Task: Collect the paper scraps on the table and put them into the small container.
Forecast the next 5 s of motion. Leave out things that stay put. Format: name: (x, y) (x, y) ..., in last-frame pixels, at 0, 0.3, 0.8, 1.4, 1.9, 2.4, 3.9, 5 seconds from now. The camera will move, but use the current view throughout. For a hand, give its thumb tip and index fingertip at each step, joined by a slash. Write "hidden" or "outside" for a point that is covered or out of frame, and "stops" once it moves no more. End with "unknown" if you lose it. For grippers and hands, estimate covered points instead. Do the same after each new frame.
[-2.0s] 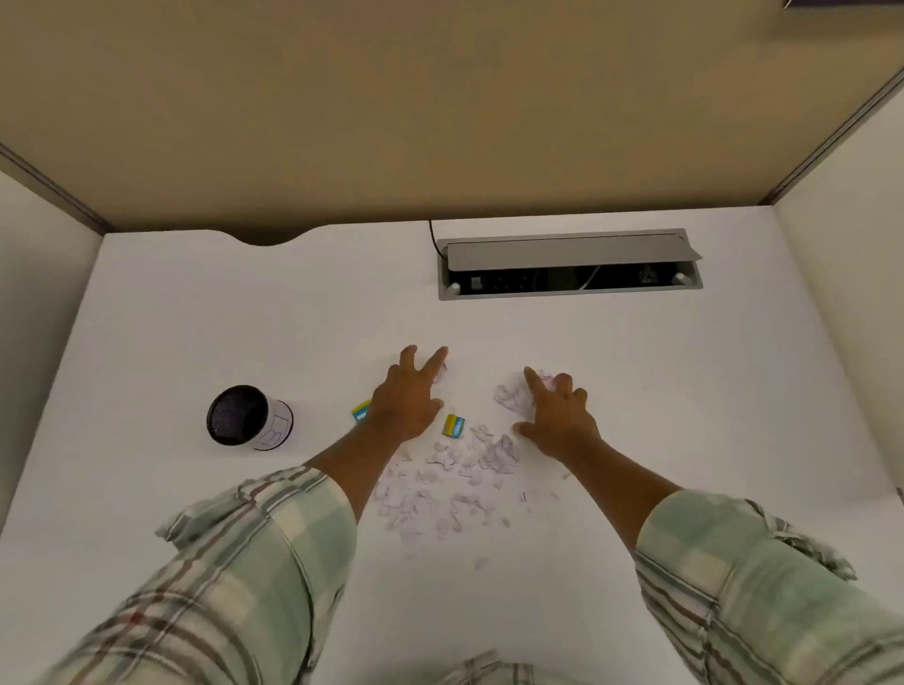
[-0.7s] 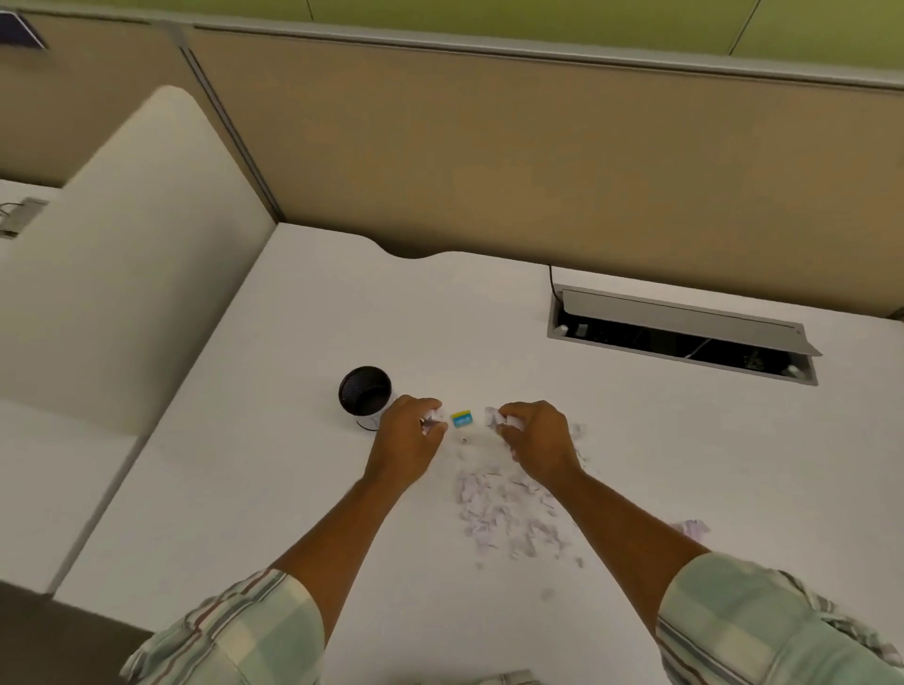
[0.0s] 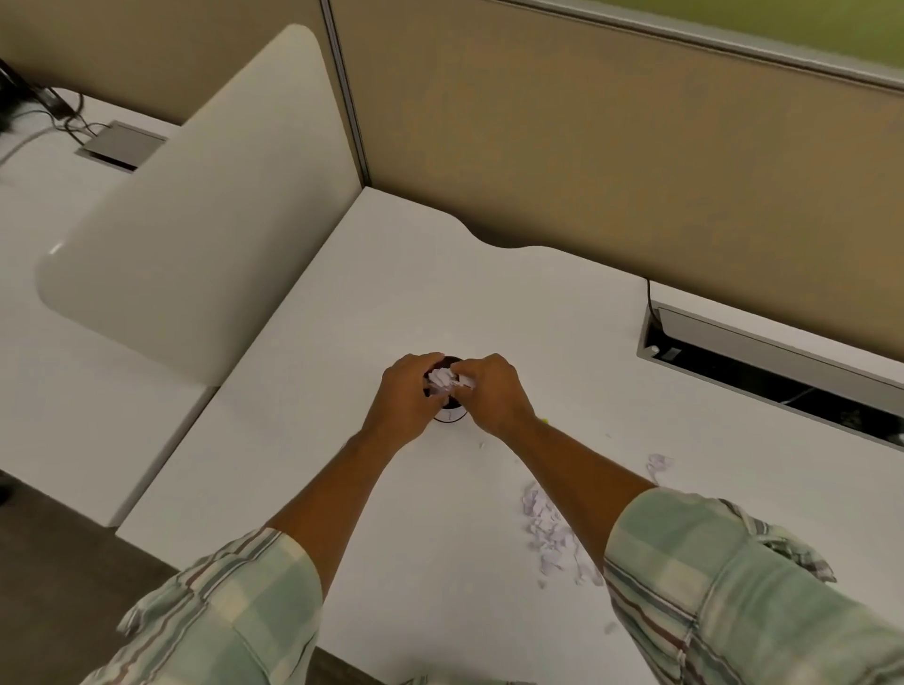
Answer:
pile of white paper scraps: (554, 534) (554, 534) (554, 534) (554, 534) (554, 534) (591, 521) (565, 509) (448, 371)
left hand: (446, 395)/(439, 362) (415, 388)/(424, 358) (414, 386)/(422, 361) (526, 455)/(523, 424) (581, 554)/(546, 462) (605, 582)/(583, 483) (573, 513)/(574, 510) (434, 384)/(435, 383)
right hand: (452, 382)/(455, 386) (450, 393)/(450, 381) (479, 396)/(485, 365) (627, 477)/(638, 448) (773, 573)/(805, 568) (681, 555)/(720, 538) (609, 526)/(602, 530) (474, 379)/(468, 382)

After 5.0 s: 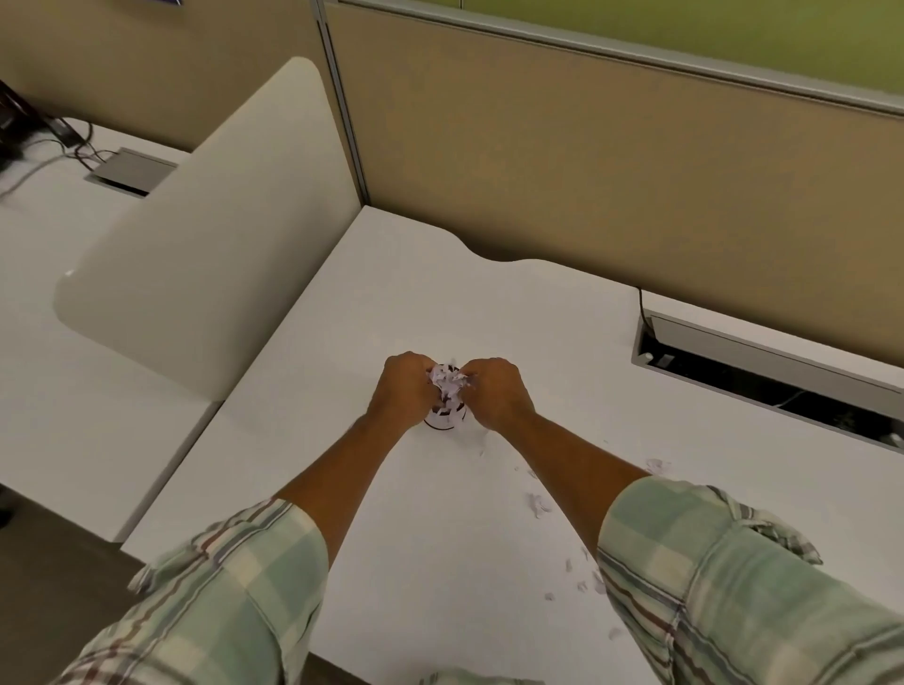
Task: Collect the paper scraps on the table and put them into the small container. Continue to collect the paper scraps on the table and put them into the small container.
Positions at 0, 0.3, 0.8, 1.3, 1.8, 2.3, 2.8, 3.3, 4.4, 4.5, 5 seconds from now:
left hand: (434, 393)/(435, 392) (432, 397)/(439, 388) (408, 386)/(421, 379) (412, 393)/(420, 382) (417, 393)/(415, 376) (414, 408)/(395, 392) (473, 474)/(447, 431) (490, 507)/(483, 450) (580, 508)/(569, 462) (582, 491)/(568, 440) (605, 519)/(591, 467)
right hand: (472, 387)/(467, 391) (471, 388)/(464, 389) (457, 391)/(463, 371) (441, 428)/(428, 384) (439, 429)/(431, 385) (523, 428)/(515, 405) (487, 463)/(472, 412) (515, 496)/(495, 446) (696, 519)/(696, 481) (682, 502)/(684, 461) (617, 523)/(626, 480)

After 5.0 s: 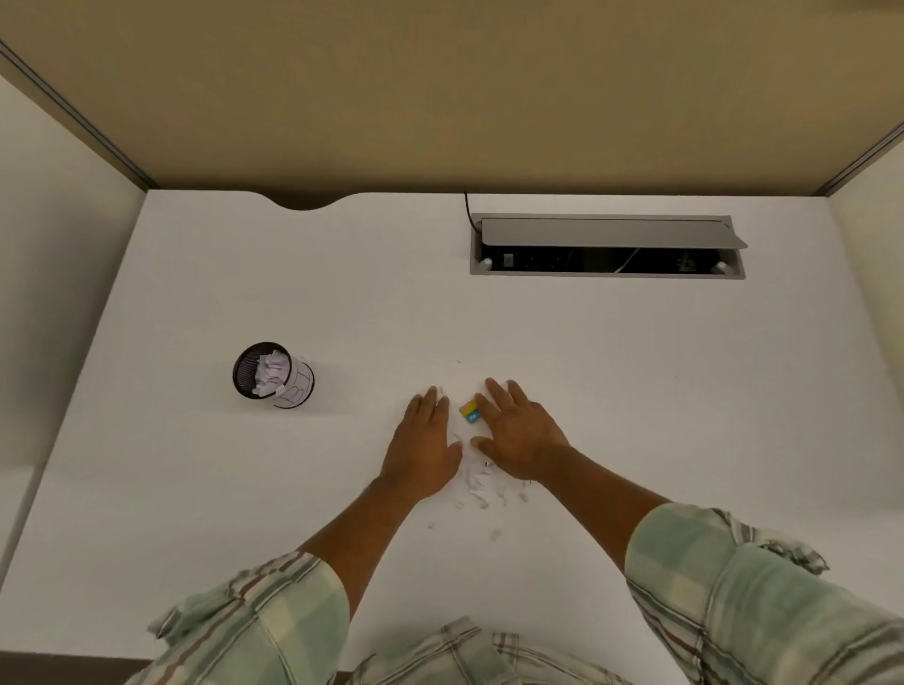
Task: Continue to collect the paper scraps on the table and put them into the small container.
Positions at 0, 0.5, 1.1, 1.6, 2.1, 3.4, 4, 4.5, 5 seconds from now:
yellow and blue wrapper: (472, 411) (485, 447) (474, 445) stops
bunch of small paper scraps: (480, 477) (485, 477) (477, 479) (444, 456) (283, 373) (269, 373) stops
left hand: (460, 438)/(440, 393) (469, 492)/(454, 446) (478, 483)/(471, 469) (433, 471)/(434, 459) (259, 386)/(252, 374) (257, 424)/(240, 399) (404, 502)/(392, 484) (477, 534)/(443, 500) (516, 541)/(475, 470)
right hand: (474, 437)/(481, 392) (495, 487)/(514, 441) (485, 482)/(482, 479) (450, 469)/(454, 473) (295, 377)/(300, 377) (348, 391)/(345, 386) (577, 446)/(576, 443) (635, 474)/(639, 466) (529, 525)/(538, 463)

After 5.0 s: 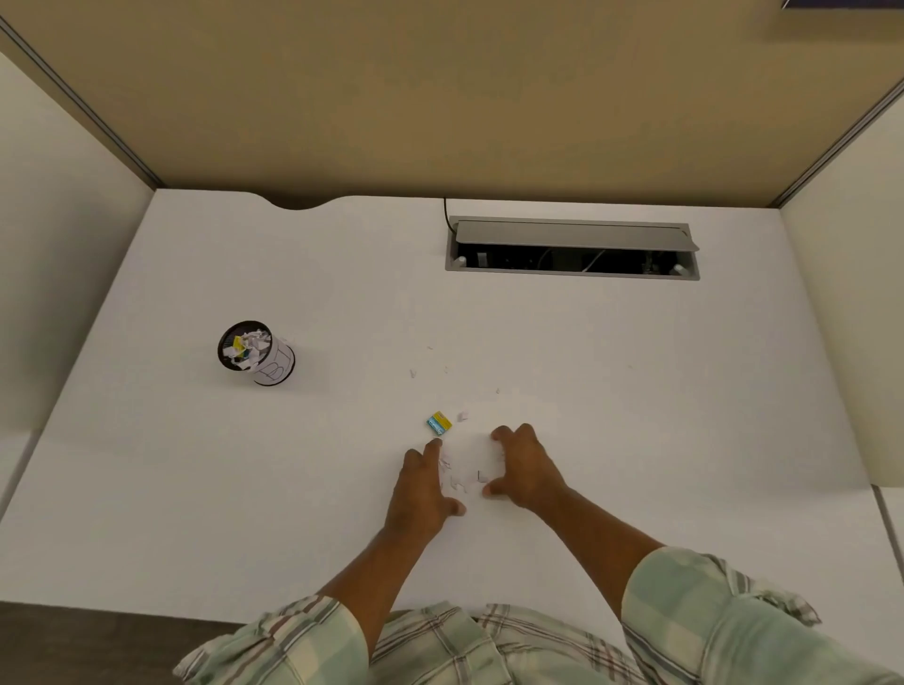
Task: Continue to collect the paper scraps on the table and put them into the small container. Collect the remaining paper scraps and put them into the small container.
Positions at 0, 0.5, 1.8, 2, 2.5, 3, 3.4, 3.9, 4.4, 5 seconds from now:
bunch of tiny paper scraps: (460, 477) (446, 472) (287, 356) (246, 337) (250, 336) (251, 345) stops
left hand: (471, 509)/(437, 445) (446, 470)/(441, 472) (265, 358)/(264, 358) (222, 337)/(225, 334) (216, 343)/(221, 353) (200, 344)/(214, 337) (257, 330)/(265, 329) (382, 376)/(381, 355) (399, 409)/(410, 373) (416, 483)/(425, 444)
right hand: (484, 494)/(497, 440) (450, 475)/(448, 464) (292, 357)/(295, 354) (250, 333)/(246, 329) (252, 319)/(251, 330) (255, 328)/(246, 329) (322, 317)/(317, 320) (443, 342)/(433, 334) (460, 382)/(457, 375) (488, 482)/(483, 464)

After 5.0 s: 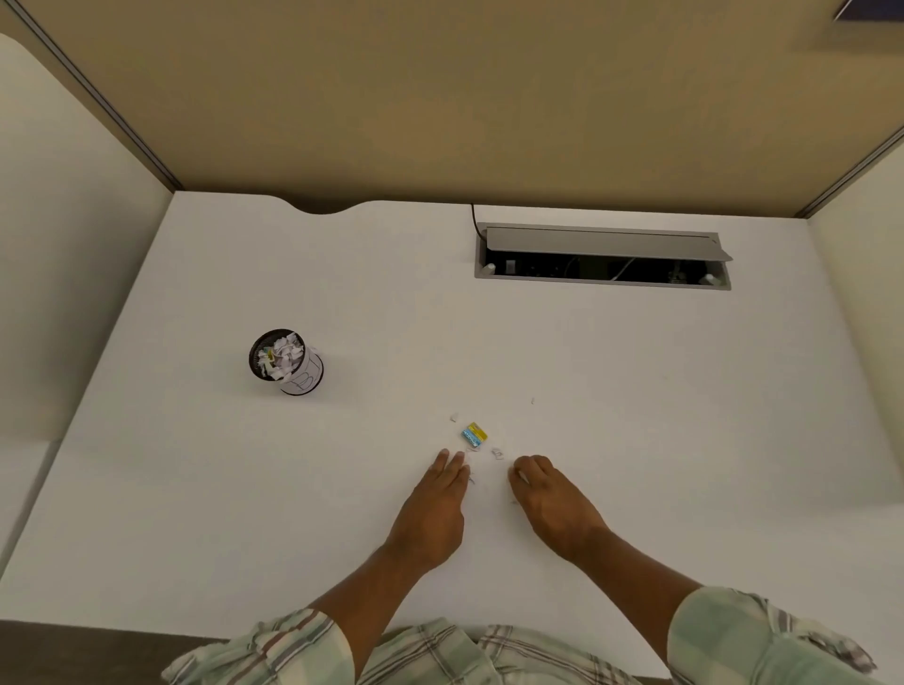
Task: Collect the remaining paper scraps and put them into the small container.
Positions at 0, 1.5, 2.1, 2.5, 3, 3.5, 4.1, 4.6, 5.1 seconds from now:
pinch of paper bits: (474, 473) (474, 473) (475, 470) (474, 470) (474, 469) (473, 471) (369, 434) (267, 348) (272, 349)
left hand: (455, 497)/(462, 456) (447, 500)/(440, 461) (468, 487)/(461, 478) (479, 490)/(464, 447) (474, 474)/(470, 468) (465, 476)/(465, 479) (362, 433)/(362, 443) (244, 355)/(252, 356) (248, 360)/(255, 360)
right hand: (529, 497)/(522, 477) (536, 492)/(538, 463) (502, 478)/(501, 464) (485, 493)/(492, 463) (494, 475)/(489, 481) (506, 479)/(495, 482) (414, 426)/(416, 423) (280, 346)/(276, 341) (286, 336)/(275, 332)

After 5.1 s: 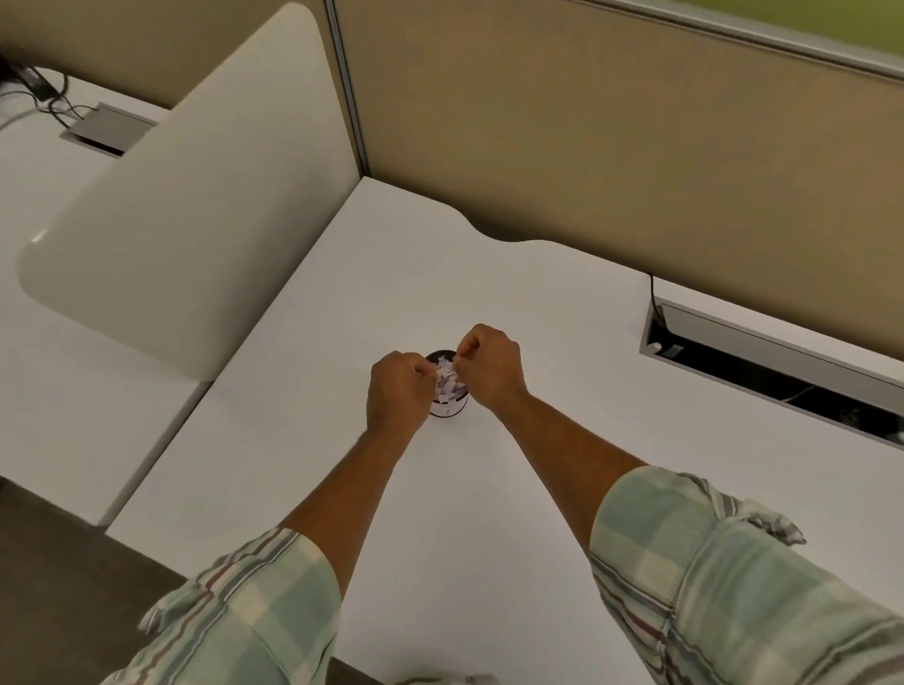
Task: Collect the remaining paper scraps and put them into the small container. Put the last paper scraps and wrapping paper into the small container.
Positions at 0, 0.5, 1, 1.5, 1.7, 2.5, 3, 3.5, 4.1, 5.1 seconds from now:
left hand: (427, 377)/(432, 379) (444, 373)/(440, 388) (566, 477)/(566, 477) (597, 570)/(594, 549) (598, 559)/(594, 552) (621, 573)/(614, 535) (621, 547)/(610, 534) (615, 552)/(615, 539) (628, 542)/(620, 525) (556, 550)/(564, 554)
right hand: (468, 365)/(462, 358) (511, 381)/(517, 376) (657, 514)/(658, 511) (649, 607)/(667, 602) (645, 604)/(655, 610) (623, 588)/(628, 582) (630, 588)/(620, 585) (662, 588)/(659, 592) (644, 610)/(643, 602) (653, 610)/(638, 610)

